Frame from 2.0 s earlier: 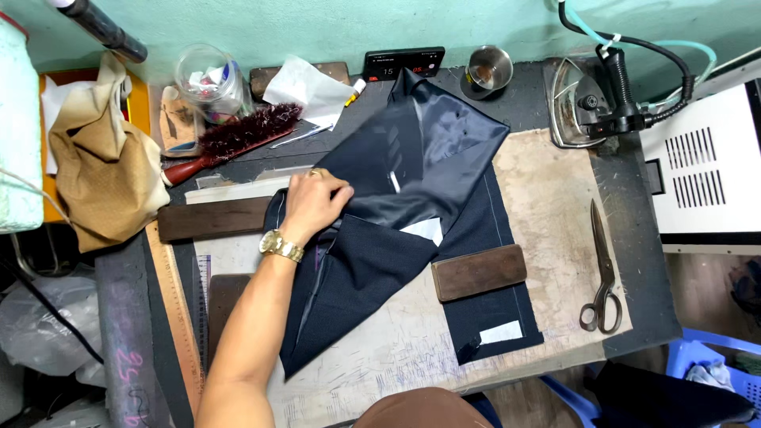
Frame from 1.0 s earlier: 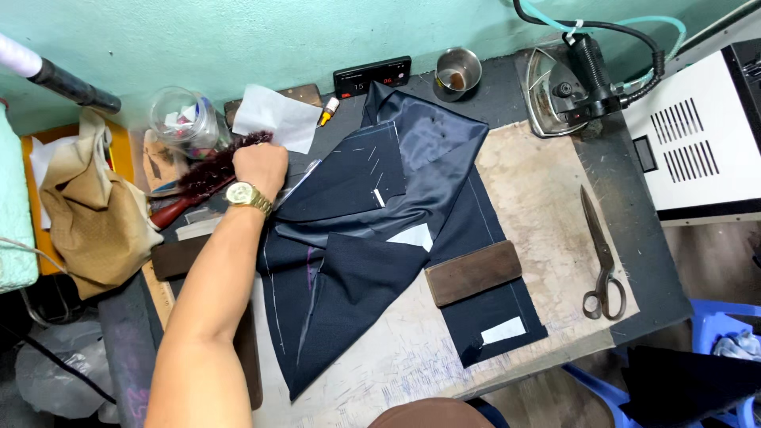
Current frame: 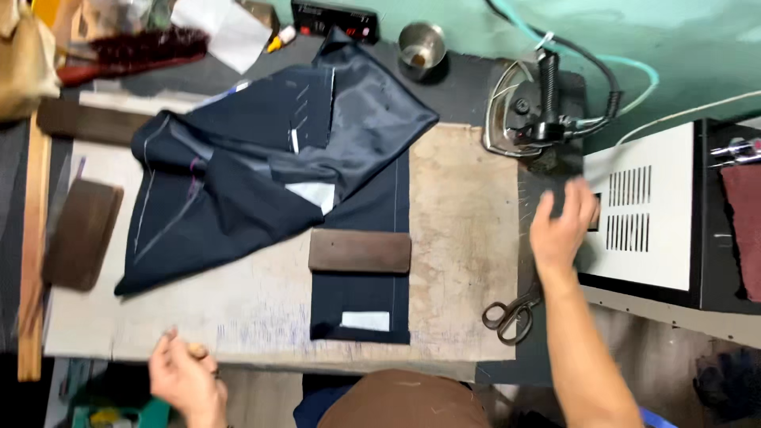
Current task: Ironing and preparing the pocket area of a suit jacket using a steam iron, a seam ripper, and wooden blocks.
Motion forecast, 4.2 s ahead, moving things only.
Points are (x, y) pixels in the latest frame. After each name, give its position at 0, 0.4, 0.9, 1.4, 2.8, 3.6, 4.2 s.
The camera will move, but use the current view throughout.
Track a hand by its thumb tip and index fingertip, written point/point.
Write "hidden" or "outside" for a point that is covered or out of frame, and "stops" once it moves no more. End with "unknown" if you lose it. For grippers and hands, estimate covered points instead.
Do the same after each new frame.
steam iron with black handle: (531, 109) (526, 114) (473, 239) stops
thin metal seam ripper: hidden hidden (239, 312) (239, 309) (298, 360) (295, 356) (304, 350)
dark wooden block: (359, 251) (359, 251) (359, 251) (355, 238) (362, 233) stops
navy suit jacket piece: (285, 178) (285, 178) (285, 178) (285, 178) (367, 275) (325, 228) (330, 236)
left hand: (178, 341)/(175, 330) (267, 401)/(270, 393) (267, 295)/(269, 293) (242, 318)/(237, 309) (296, 375)/(301, 358) (293, 376)/(299, 360) (296, 375)/(306, 356)
right hand: (551, 194)/(567, 183) (531, 73)/(538, 91) (467, 224)/(488, 208) (360, 257)/(357, 243) (345, 313)/(356, 291) (323, 327)/(325, 299) (337, 355)/(331, 348)

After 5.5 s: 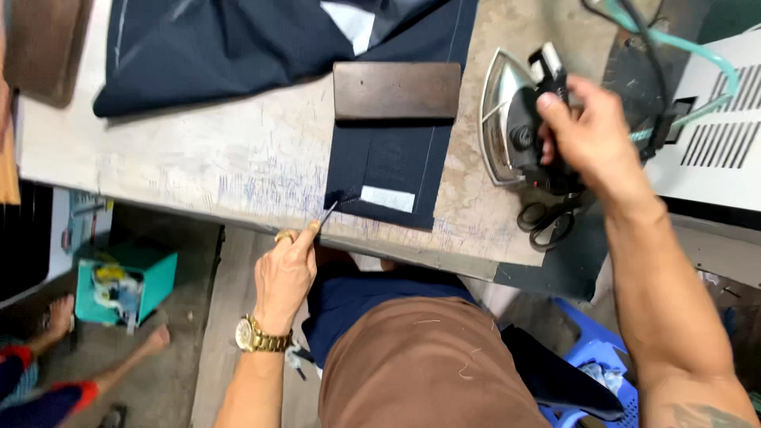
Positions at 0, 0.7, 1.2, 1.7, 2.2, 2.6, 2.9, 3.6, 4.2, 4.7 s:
steam iron with black handle: (529, 128) (350, 197) (349, 204) (384, 261) (424, 181) (330, 187) (340, 174) (496, 157) stops
thin metal seam ripper: (325, 218) (299, 228) (189, 177) (212, 181) (283, 215) (296, 220) (306, 225) (329, 235) (309, 235) (289, 235)
left hand: (304, 242)/(317, 221) (278, 246)/(286, 233) (177, 194)/(181, 182) (196, 197)/(203, 188) (274, 231)/(276, 223) (256, 270)/(254, 262) (271, 264)/(272, 257) (327, 256)/(328, 234) (348, 274)/(347, 269) (300, 223)/(314, 222)
right hand: (542, 101)/(538, 91) (304, 216)/(345, 203) (309, 204)/(351, 207) (350, 279)/(389, 274) (405, 199)/(447, 190) (310, 243)/(335, 205) (311, 205)/(346, 182) (489, 150)/(514, 147) (385, 270)/(388, 264) (346, 236)/(346, 223)

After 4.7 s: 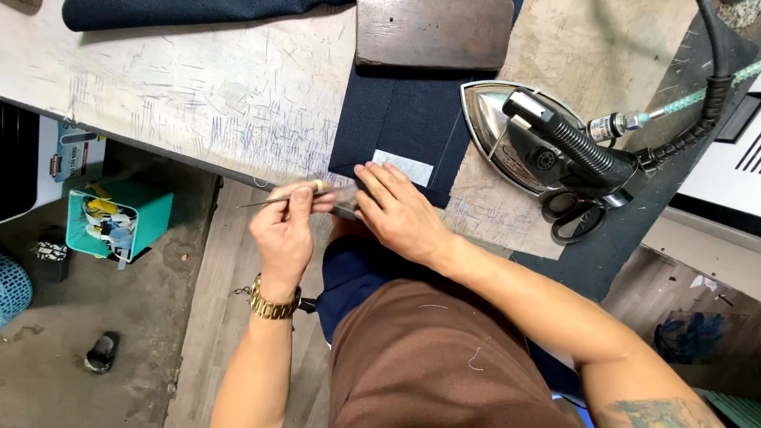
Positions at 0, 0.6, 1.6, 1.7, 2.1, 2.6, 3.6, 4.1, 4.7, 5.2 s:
left hand: (303, 187)/(318, 187) (312, 180)/(321, 178) (302, 183)/(315, 180) (311, 185)/(322, 180) (308, 188)/(322, 184) (291, 190)/(305, 184) (289, 186)/(301, 181) (297, 193)/(308, 186) (300, 199)/(311, 193) (302, 201)/(314, 193)
right hand: (352, 206)/(354, 191) (350, 216)/(352, 203) (350, 217)/(353, 205) (350, 216)/(353, 204) (348, 216)/(354, 206) (339, 208)/(341, 193) (341, 215)/(350, 206) (344, 215)/(348, 207) (341, 194)/(341, 179) (353, 216)/(353, 202)

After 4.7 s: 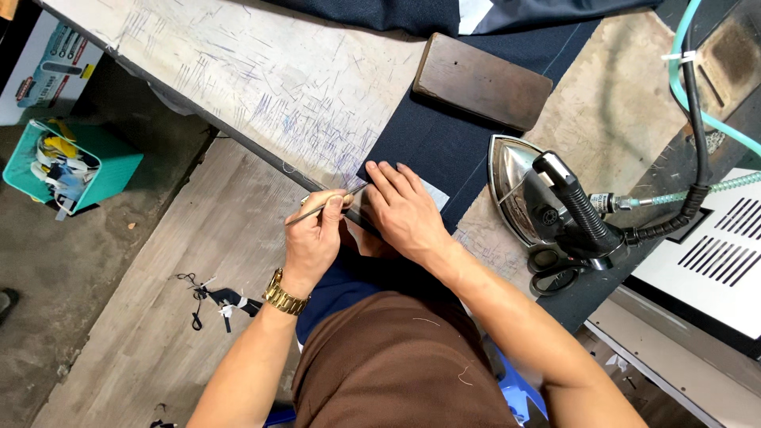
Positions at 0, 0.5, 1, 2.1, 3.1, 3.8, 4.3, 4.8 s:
steam iron with black handle: (547, 204) (547, 204) (547, 204) (405, 157) (404, 173) (383, 148) (371, 167) (380, 166)
thin metal seam ripper: (325, 204) (326, 205) (332, 206) (311, 234) (180, 53) (177, 56) (163, 80) (168, 71)
left hand: (334, 195)/(345, 193) (336, 198)/(347, 194) (343, 199)/(353, 197) (331, 215)/(342, 211) (188, 46)/(200, 40) (177, 47)/(198, 50) (188, 64)/(223, 82) (187, 59)/(215, 84)
right hand: (363, 202)/(369, 188) (366, 225)/(371, 212) (464, 201)/(466, 200) (372, 179)/(400, 160) (371, 183)/(414, 181) (353, 153)/(400, 152) (344, 211)/(382, 177) (349, 203)/(388, 176)

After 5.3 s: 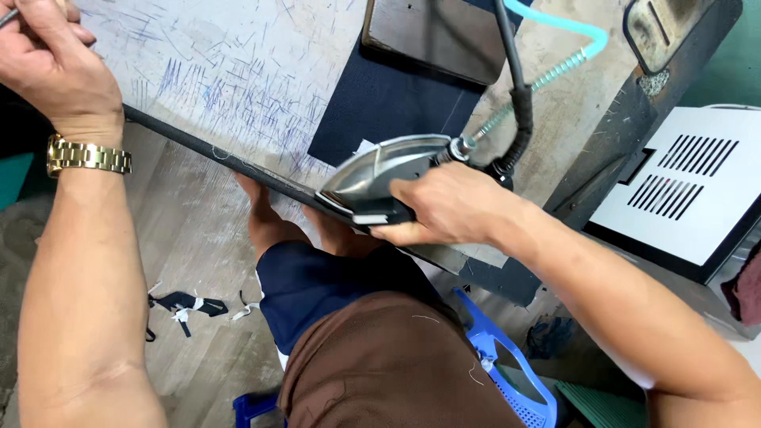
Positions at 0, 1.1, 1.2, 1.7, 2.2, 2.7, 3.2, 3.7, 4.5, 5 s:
steam iron with black handle: (392, 184) (355, 109) (347, 115) (323, 134) (306, 129) (353, 128) (340, 127) (337, 113) (320, 134) (360, 91)
thin metal seam ripper: (12, 15) outside outside outside outside outside outside outside stops
left hand: outside/(79, 41) outside/(58, 6) outside/(66, 13) outside outside outside outside outside outside (200, 51)/outside
right hand: (378, 236)/(421, 204) (330, 114)/(389, 120) (322, 135)/(380, 135) (292, 160)/(354, 153) (269, 147)/(328, 133) (323, 118)/(370, 128) (313, 97)/(352, 131) (311, 62)/(348, 118) (244, 139)/(310, 148) (321, 78)/(372, 95)

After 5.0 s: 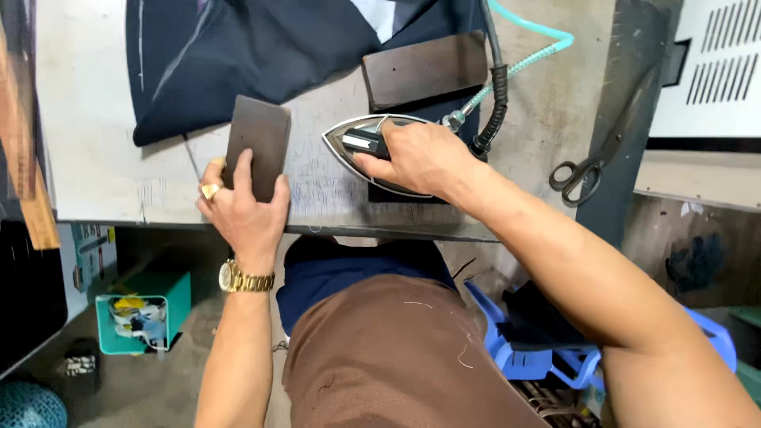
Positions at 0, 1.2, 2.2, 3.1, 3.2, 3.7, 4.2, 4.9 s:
steam iron with black handle: (386, 152) (424, 201) (383, 192) (382, 190) (382, 191) (382, 190) (387, 180) (366, 160)
left hand: (281, 175)/(249, 152) (253, 171)/(243, 159) stops
right hand: (359, 160)/(396, 148) (419, 239)/(451, 203) (369, 219)/(401, 186) (368, 220)/(401, 189) (367, 219)/(400, 188) (368, 219)/(400, 188) (369, 199)/(408, 175) (349, 195)/(388, 179)

